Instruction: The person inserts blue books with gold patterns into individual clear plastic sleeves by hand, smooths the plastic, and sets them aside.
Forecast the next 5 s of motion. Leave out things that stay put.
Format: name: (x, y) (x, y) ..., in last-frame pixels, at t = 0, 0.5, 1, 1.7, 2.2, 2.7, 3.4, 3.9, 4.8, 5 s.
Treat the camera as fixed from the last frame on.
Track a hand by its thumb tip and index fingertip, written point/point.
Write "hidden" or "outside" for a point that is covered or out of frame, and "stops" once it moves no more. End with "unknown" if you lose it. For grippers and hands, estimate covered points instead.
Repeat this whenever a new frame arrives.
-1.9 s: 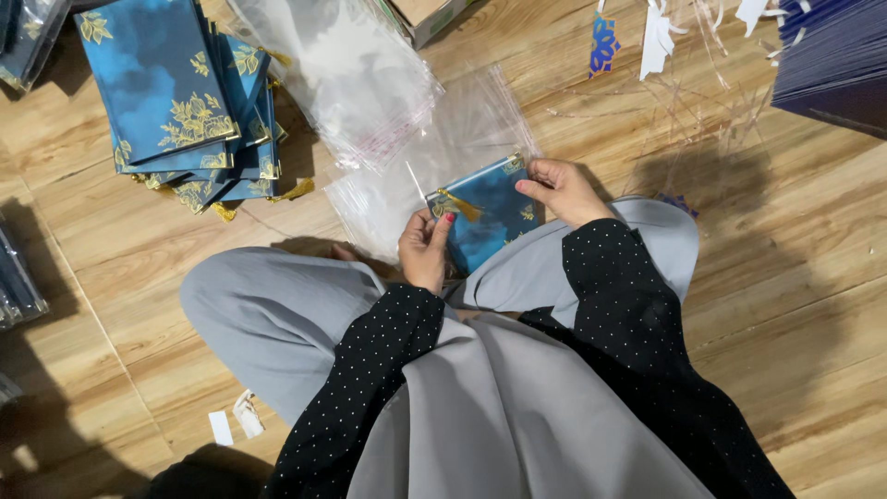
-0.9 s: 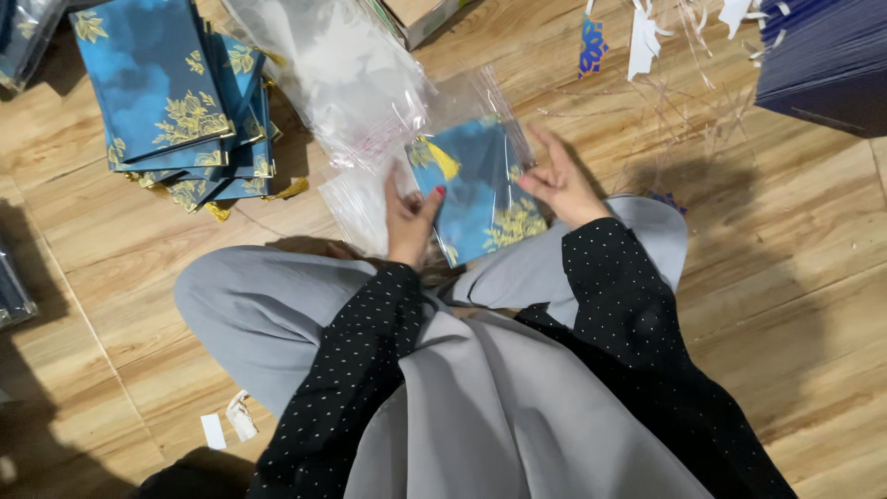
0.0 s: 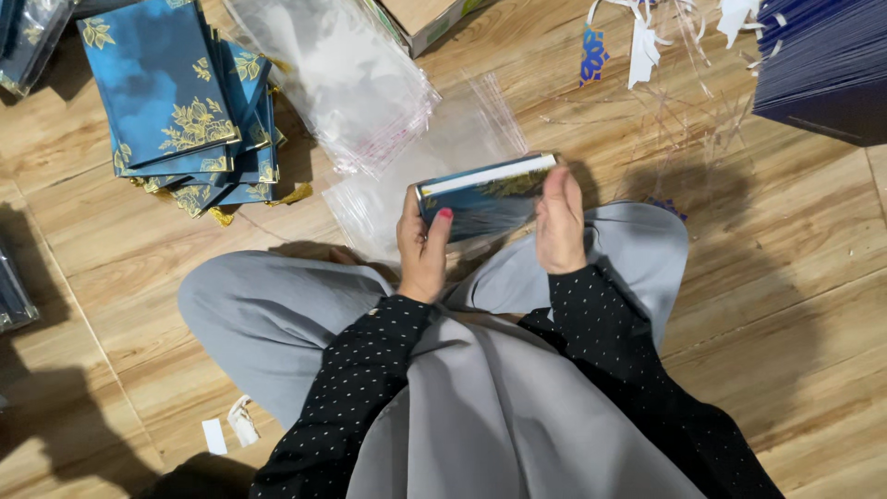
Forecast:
blue book with gold floral pattern: (488, 198) (478, 210) (473, 217) (468, 239) (461, 218) (463, 215) (466, 213) (457, 202) (458, 195) (464, 199)
clear plastic sleeve: (488, 202) (478, 205) (477, 214) (471, 253) (456, 190) (459, 190) (462, 190) (454, 180) (452, 175) (459, 178)
left hand: (445, 205)/(448, 194) (430, 198)/(440, 195) (437, 211)/(442, 203) (451, 266)/(445, 213) (424, 177)/(419, 176) (413, 155)/(414, 147) (410, 134)/(412, 137) (414, 124)/(415, 123) (398, 116)/(397, 107) (411, 139)/(401, 124)
right hand: (562, 173)/(539, 169) (526, 184)/(533, 165) (532, 175)/(532, 175) (497, 266)/(484, 204) (494, 154)/(490, 176) (490, 125)/(485, 127) (492, 121)/(492, 122) (449, 104)/(450, 104) (614, 37)/(599, 21) (745, 80)/(720, 91)

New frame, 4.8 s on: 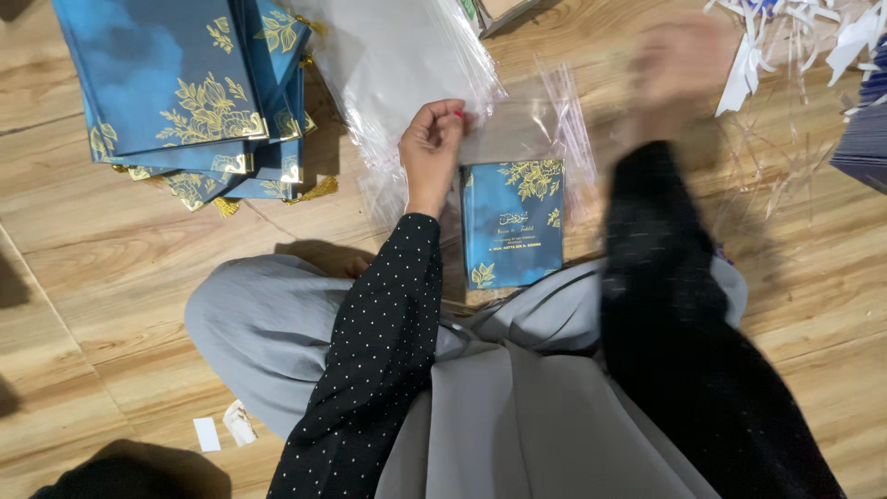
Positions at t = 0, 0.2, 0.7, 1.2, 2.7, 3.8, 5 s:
blue book with gold floral pattern: (514, 223) (515, 223) (526, 226) (532, 250) (524, 232) (523, 242) (479, 232)
clear plastic sleeve: (511, 198) (514, 197) (526, 200) (531, 244) (525, 223) (523, 242) (479, 232)
left hand: (459, 118)/(458, 105) (465, 142)/(455, 121) (482, 152)/(476, 144) (491, 181)/(487, 169) (487, 155)/(487, 145) (473, 225)/(475, 227) (414, 242)/(405, 222)
right hand: (719, 52)/(710, 31) (856, 141)/(811, 136) (564, 162)/(569, 143) (594, 173)/(584, 169) (563, 156)/(569, 145) (572, 228)/(571, 233) (539, 248)/(536, 231)

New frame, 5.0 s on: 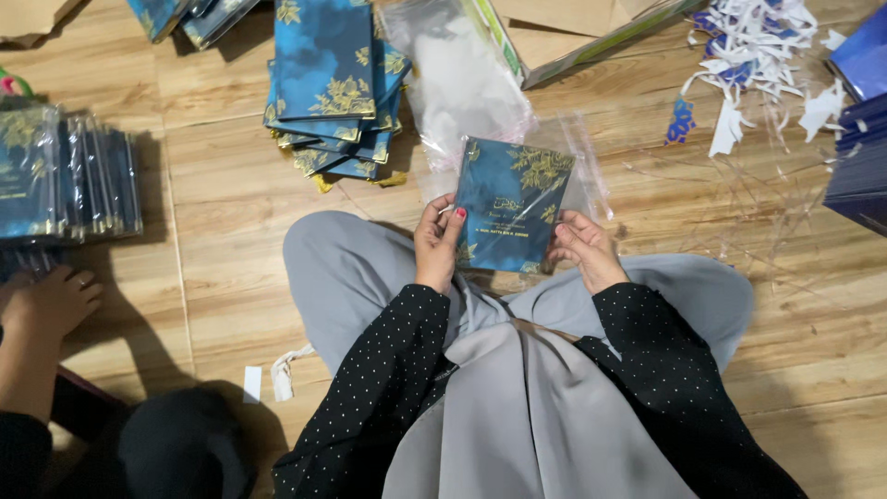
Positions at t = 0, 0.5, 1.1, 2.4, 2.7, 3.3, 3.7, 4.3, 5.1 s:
blue book with gold floral pattern: (510, 207) (514, 213) (508, 220) (217, 173) stops
clear plastic sleeve: (510, 207) (514, 213) (508, 220) (217, 173) stops
clear plastic sleeve: hidden hidden hidden (460, 87) (462, 93) (461, 100) (478, 158) (487, 170) (488, 170)
left hand: (458, 214)/(454, 200) (479, 221)/(474, 210) (473, 214)/(475, 210) (464, 160)/(463, 134) (434, 153)/(436, 153) (464, 160)/(464, 162) (516, 228)/(511, 225) (509, 211)/(505, 210) (518, 236)/(508, 234)
right hand: (558, 226)/(556, 218) (545, 232)/(548, 217) (544, 234)/(542, 219) (550, 225)/(549, 214) (540, 226)/(537, 219) (541, 226)/(537, 220) (531, 227)/(534, 222) (542, 222)/(544, 210) (515, 236)/(524, 226)

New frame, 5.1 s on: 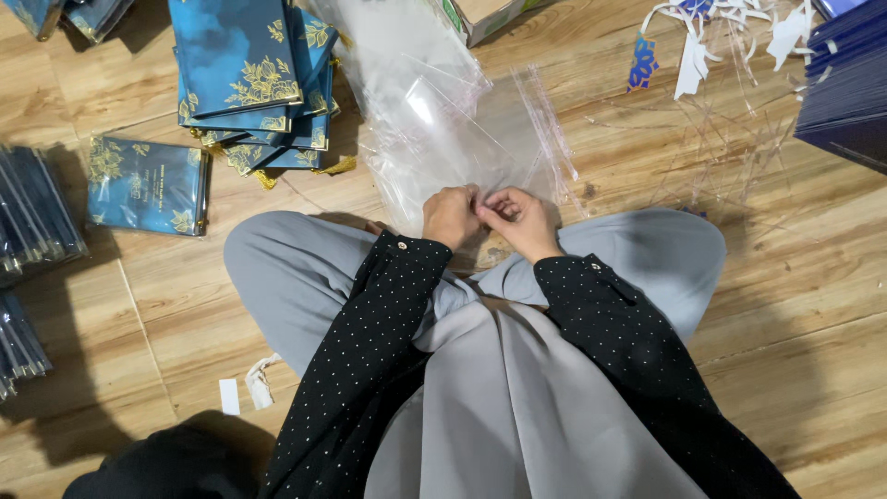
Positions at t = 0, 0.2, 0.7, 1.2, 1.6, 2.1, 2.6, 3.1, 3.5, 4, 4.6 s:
blue book with gold floral pattern: (234, 44) (234, 44) (234, 44) (234, 44) (234, 44) (232, 36) (239, 36) (250, 36) (380, 65) (491, 146) (509, 165)
clear plastic sleeve: (443, 146) (443, 148) (446, 151) (439, 148) (436, 137) (424, 142) (417, 134) stops
left hand: (484, 213)/(473, 212) (494, 213)/(478, 213) (490, 197)/(485, 212) (488, 202)/(488, 194) (487, 185)/(484, 177) (275, 44)/(176, 38) (291, 65)/(170, 56) (291, 80)/(202, 70) (377, 102)/(351, 75) (491, 173)/(511, 161) (465, 177)/(469, 138)
right hand: (480, 215)/(489, 202) (498, 202)/(500, 198) (529, 187)/(521, 188) (520, 188)/(531, 175) (497, 211)/(497, 180) (494, 193)/(497, 162) (507, 184)/(506, 161) (306, 82)/(318, 80) (441, 129)/(445, 104) (580, 160)/(559, 169) (547, 179)/(624, 127)

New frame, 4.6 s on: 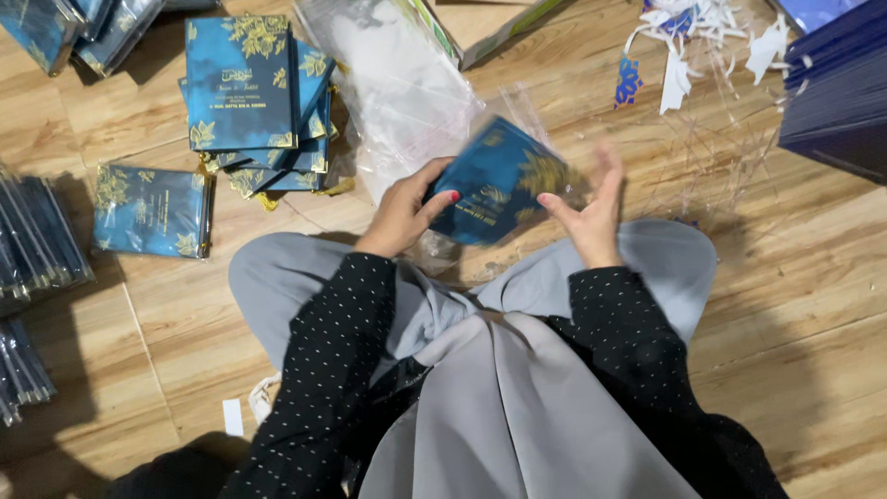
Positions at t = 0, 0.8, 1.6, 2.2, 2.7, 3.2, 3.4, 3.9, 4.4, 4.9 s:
blue book with gold floral pattern: (502, 183) (504, 228) (539, 242) (474, 166) (488, 198) (507, 164) (497, 170) (508, 209) (508, 202) (529, 183)
left hand: (460, 195)/(463, 158) (443, 194)/(454, 185) (512, 209)/(500, 174) (452, 197)/(425, 179) (446, 198)/(439, 173) (466, 199)/(454, 180) (456, 195)/(451, 182) (452, 200)/(449, 188) (438, 194)/(457, 195) (453, 168)/(468, 166)
right hand: (539, 196)/(610, 145) (544, 202)/(542, 194) (585, 175)/(553, 193) (599, 163)/(545, 167) (518, 211)/(513, 209) (528, 212)/(528, 211) (539, 207)/(520, 207) (529, 252)/(505, 226) (520, 255)/(504, 212) (541, 229)/(526, 191)

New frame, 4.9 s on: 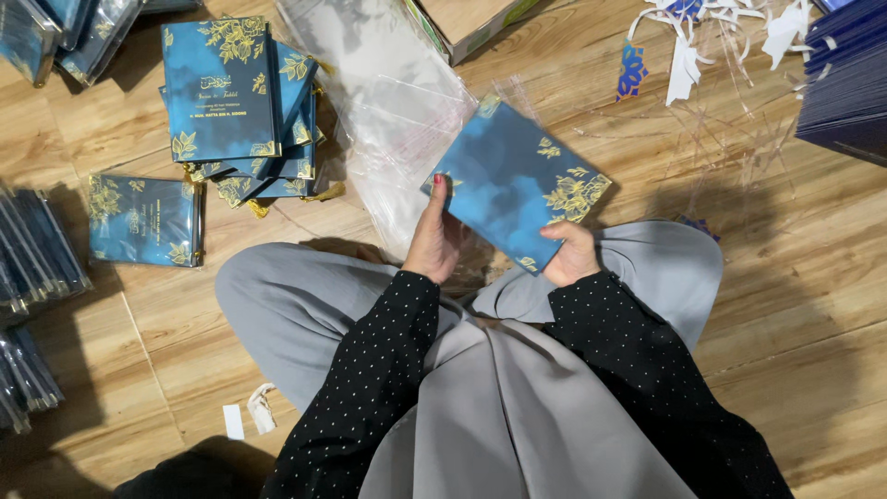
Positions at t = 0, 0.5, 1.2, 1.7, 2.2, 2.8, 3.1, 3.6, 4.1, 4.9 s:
blue book with gold floral pattern: (520, 184) (526, 189) (642, 146) (602, 155) (565, 194) (553, 196) (553, 192) (559, 184) (543, 204) (513, 205)
clear plastic sleeve: (396, 164) (396, 164) (419, 180) (421, 171) (417, 185) (418, 175) (421, 171) (418, 169) (421, 178) (421, 180)
left hand: (437, 172)/(456, 165) (446, 185)/(448, 178) (505, 205)/(476, 177) (473, 203)/(468, 203) (456, 185)/(452, 187) (472, 175)/(468, 178) (476, 164)/(471, 169) (468, 164)/(464, 169) (477, 179)/(473, 185) (446, 149)/(452, 144)
right hand: (534, 232)/(519, 191) (534, 249)/(529, 214) (632, 191)/(629, 143) (605, 198)/(599, 161) (579, 228)/(569, 197) (564, 229)/(556, 201) (563, 227)/(554, 196) (565, 226)/(558, 197) (549, 235)/(537, 211) (530, 234)/(517, 212)

